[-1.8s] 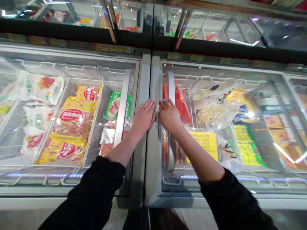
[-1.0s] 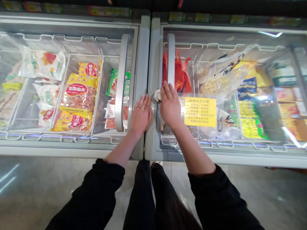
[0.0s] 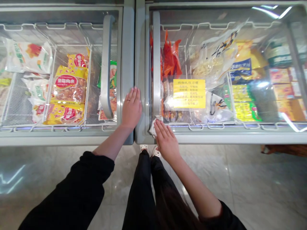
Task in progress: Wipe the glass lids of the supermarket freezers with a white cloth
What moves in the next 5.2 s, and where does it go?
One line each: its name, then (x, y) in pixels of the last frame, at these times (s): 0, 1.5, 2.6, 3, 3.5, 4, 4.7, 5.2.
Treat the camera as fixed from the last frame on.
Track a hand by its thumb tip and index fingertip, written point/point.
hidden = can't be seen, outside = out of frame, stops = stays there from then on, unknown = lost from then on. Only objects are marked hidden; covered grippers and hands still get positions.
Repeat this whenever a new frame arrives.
white cloth: (156, 127) (165, 136) (149, 138) (141, 132) (139, 126) (138, 112) (141, 97) (138, 88)
left hand: (142, 100)/(142, 89) (155, 118)/(157, 103) (136, 145)/(139, 132) (122, 147)/(127, 130) (129, 133)/(134, 117) (144, 117)/(141, 102) (145, 96)/(144, 83) (142, 88)/(142, 76)
right hand: (158, 135)/(152, 122) (167, 144)/(159, 136) (148, 151)/(138, 144) (138, 126)/(132, 115) (145, 121)/(145, 102) (153, 99)/(150, 83) (148, 90)/(147, 75) (154, 76)/(150, 58)

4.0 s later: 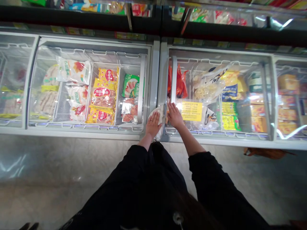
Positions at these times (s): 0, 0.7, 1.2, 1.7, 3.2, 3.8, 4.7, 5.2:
white cloth: (158, 120) (160, 110) (159, 105) (160, 102) (163, 69) (160, 61) (158, 71) (157, 79)
left hand: (162, 124)/(160, 114) (163, 110)/(162, 101) (162, 105)/(162, 97) (162, 103)/(163, 93) (164, 69)/(164, 61) (161, 61)/(161, 54) (157, 73)/(157, 62) (157, 81)/(158, 71)
right hand: (169, 113)/(167, 103) (166, 107)/(165, 97) (171, 99)/(169, 87) (171, 86)/(171, 72) (171, 77)/(170, 66) (171, 79)/(170, 67) (171, 77)/(171, 65) (171, 85)/(169, 75)

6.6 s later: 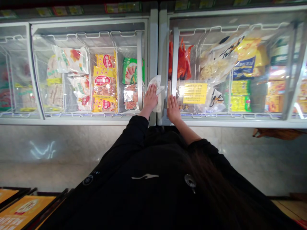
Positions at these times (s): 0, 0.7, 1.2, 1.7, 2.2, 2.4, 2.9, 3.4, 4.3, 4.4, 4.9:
white cloth: (155, 92) (155, 105) (152, 115) (146, 118) (144, 118) (141, 118) (148, 117) (147, 118) (145, 115) (145, 115) (148, 112)
left hand: (156, 96)/(155, 85) (157, 108)/(156, 98) (155, 121)/(153, 113) (148, 124)/(146, 115) (144, 123)/(146, 115) (131, 119)/(134, 112) (122, 114)/(124, 105) stops
right hand: (169, 109)/(168, 98) (169, 124)/(166, 115) (168, 126)/(166, 117) (165, 127)/(164, 118) (144, 123)/(142, 116) (144, 124)/(144, 117) (139, 121)/(144, 113) (140, 120)/(142, 112) (144, 117)/(142, 111) (142, 118)/(142, 113) (144, 117)/(143, 108)

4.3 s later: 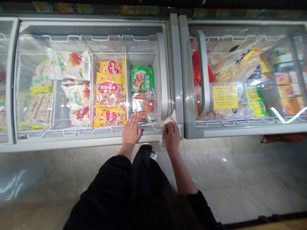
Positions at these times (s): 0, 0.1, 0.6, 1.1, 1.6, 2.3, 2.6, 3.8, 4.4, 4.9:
white cloth: (169, 126) (169, 126) (172, 122) (172, 115) (172, 110) (172, 97) (172, 96) (170, 87) (169, 81) (169, 78)
left hand: (138, 127)/(138, 116) (137, 127)/(138, 116) (137, 127)/(139, 115) (138, 126)/(139, 115) (149, 105)/(150, 95) (151, 105)/(150, 95) (151, 105)/(151, 95) (151, 89)/(151, 79) (152, 75)/(152, 64) (152, 74)/(150, 62)
right hand: (167, 128)/(164, 121) (165, 131)/(164, 123) (167, 128)/(164, 117) (171, 118)/(164, 109) (170, 115)/(164, 104) (169, 107)/(164, 95) (169, 105)/(163, 94) (169, 92)/(165, 81) (169, 83)/(163, 75) (170, 80)/(163, 73)

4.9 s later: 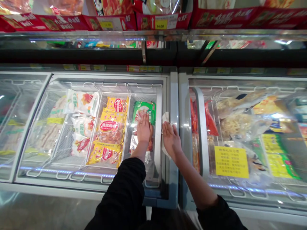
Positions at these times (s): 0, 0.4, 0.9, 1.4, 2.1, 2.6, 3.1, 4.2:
white cloth: (166, 131) (167, 113) (166, 108) (165, 106) (166, 96) (162, 89) (159, 88) (155, 100)
right hand: (166, 134)/(160, 123) (166, 112)/(162, 104) (165, 109)/(161, 102) (163, 105)/(160, 99) (165, 93)/(161, 88) (162, 85)/(156, 82) (161, 87)/(152, 82) (157, 106)/(151, 98)

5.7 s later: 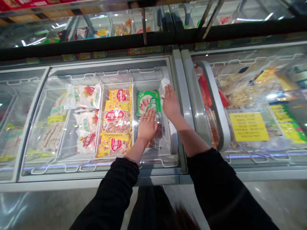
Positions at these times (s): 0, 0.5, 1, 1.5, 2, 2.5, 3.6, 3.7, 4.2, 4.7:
white cloth: (166, 89) (167, 113) (168, 119) (171, 142) (159, 165) (164, 161) (162, 148) (158, 141) (155, 129) (154, 112)
left hand: (155, 120)/(155, 110) (155, 120)/(155, 109) (155, 120)/(156, 107) (155, 119)/(157, 107) (151, 155)/(153, 142) (150, 157)/(152, 145) (167, 150)/(168, 137) (160, 146)/(162, 133) (156, 131)/(159, 120) (156, 114)/(157, 104)
right hand: (164, 99)/(165, 82) (168, 125)/(167, 109) (169, 129)/(168, 115) (174, 157)/(167, 143) (164, 176)/(157, 165) (159, 171)/(155, 158) (168, 119)/(165, 106) (169, 119)/(166, 107) (169, 121)/(166, 108) (166, 102)/(165, 89)

